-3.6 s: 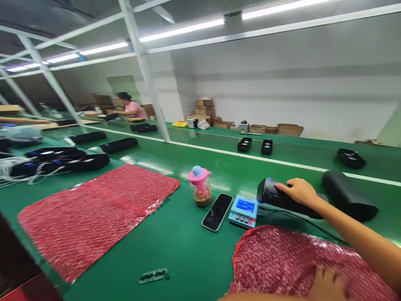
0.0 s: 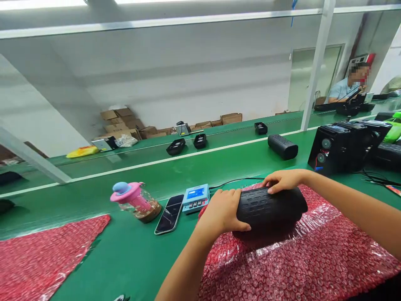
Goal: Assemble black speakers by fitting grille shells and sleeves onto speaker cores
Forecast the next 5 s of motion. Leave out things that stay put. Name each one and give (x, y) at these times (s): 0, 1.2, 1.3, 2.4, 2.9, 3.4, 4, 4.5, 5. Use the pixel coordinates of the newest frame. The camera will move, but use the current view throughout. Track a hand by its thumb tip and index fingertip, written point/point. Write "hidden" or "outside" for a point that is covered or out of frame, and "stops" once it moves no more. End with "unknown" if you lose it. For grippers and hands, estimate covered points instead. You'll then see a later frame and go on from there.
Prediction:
black speaker core: (266, 229) (266, 227) (270, 224) (258, 192) stops
black grille shell: (268, 205) (262, 208) (266, 206) (260, 200) stops
left hand: (249, 230)/(243, 197) (250, 232)/(248, 196) (256, 232)/(253, 193) (254, 202)/(252, 187) (254, 200)/(251, 186) (251, 210)/(249, 191) (252, 209)/(250, 193) stops
right hand: (270, 197)/(262, 190) (279, 224)/(259, 192) (278, 222)/(258, 193) (269, 201)/(254, 178) (268, 201)/(253, 179) (269, 201)/(254, 179) (270, 201)/(254, 179) (270, 201)/(254, 179) (264, 192)/(255, 181)

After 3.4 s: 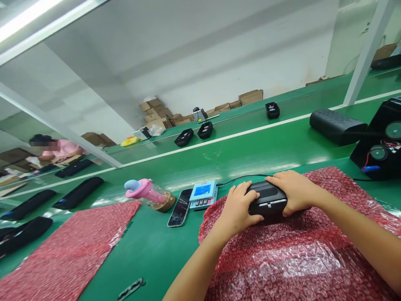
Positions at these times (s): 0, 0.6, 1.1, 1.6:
right hand: (284, 215)/(267, 181) (286, 215)/(267, 182) (286, 215)/(267, 181) (277, 204)/(267, 185)

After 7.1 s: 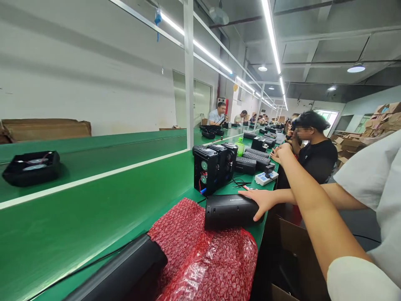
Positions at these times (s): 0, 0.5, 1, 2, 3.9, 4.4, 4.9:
black speaker core: (122, 274) (102, 300) outside outside hidden hidden outside

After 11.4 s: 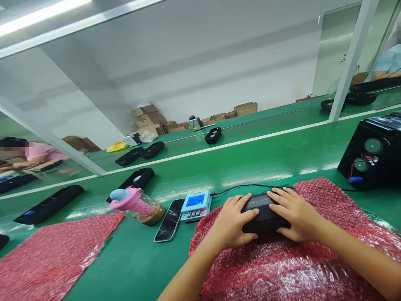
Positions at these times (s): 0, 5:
black speaker core: (263, 215) (270, 156)
left hand: (253, 239)/(258, 212) (163, 234)/(163, 231)

